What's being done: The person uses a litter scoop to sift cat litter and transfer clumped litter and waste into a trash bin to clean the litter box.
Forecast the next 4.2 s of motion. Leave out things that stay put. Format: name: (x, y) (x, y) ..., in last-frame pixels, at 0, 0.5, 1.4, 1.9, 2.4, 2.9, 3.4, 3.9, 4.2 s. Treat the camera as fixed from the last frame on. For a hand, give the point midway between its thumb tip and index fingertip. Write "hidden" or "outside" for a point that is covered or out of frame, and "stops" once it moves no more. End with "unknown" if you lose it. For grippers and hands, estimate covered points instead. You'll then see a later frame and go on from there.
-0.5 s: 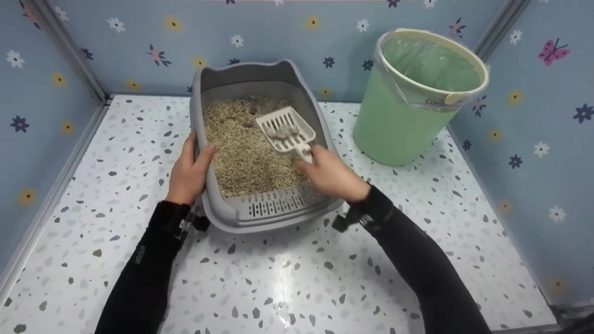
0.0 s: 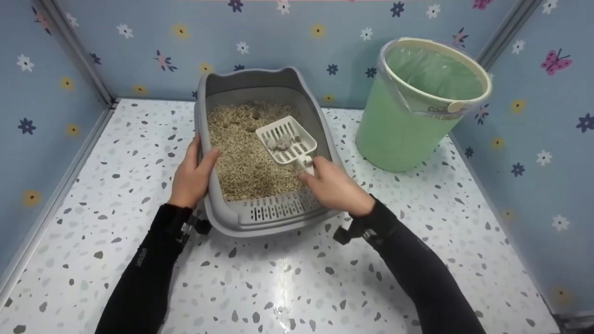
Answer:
white slotted litter scoop: hidden hidden (309, 120) (379, 63) (420, 54) (429, 59) (424, 63) (415, 40) (339, 65)

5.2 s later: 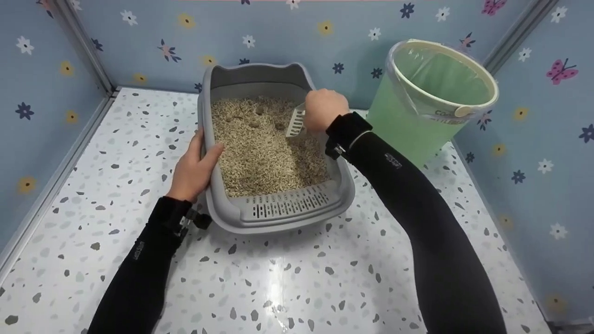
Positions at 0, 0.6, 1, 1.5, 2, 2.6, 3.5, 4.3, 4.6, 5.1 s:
white slotted litter scoop: (297, 122) (282, 126) (270, 123) (267, 119) (268, 115) (265, 113) (255, 114) (244, 113) (232, 117) (233, 131)
right hand: (308, 111) (295, 105) (286, 106) (284, 111) (284, 103) (282, 102) (281, 108) (264, 107) (255, 114) (258, 125)

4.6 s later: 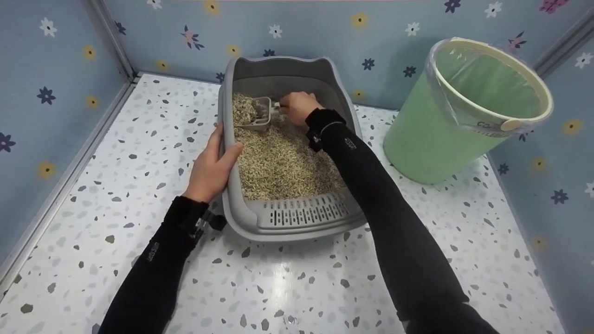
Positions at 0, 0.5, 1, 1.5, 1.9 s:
white slotted litter scoop: (252, 112) (253, 127) (252, 115) (266, 102) (296, 94)
right hand: (277, 109) (279, 122) (277, 116) (291, 119) (312, 119)

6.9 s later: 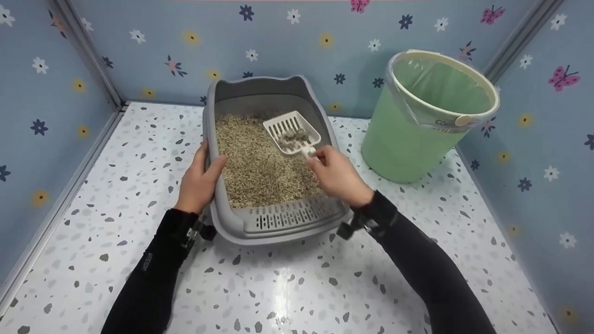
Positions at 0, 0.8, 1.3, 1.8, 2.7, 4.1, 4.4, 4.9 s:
white slotted litter scoop: hidden (290, 134) (290, 150) (293, 159) (355, 97) (428, 78) (432, 65) (346, 74)

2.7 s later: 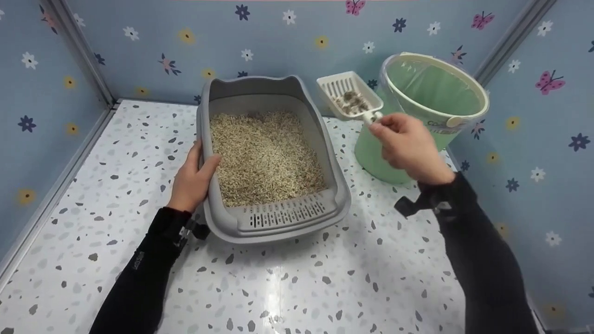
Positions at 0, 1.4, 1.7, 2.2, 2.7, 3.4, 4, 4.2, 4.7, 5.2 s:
white slotted litter scoop: (350, 96) (420, 79) (425, 67) (341, 73) (273, 109) (254, 110) (261, 129) (272, 133) (268, 133) (262, 137)
right hand: (361, 125) (443, 92) (444, 84) (366, 93) (294, 114) (265, 115) (272, 118) (275, 113) (272, 116) (277, 116)

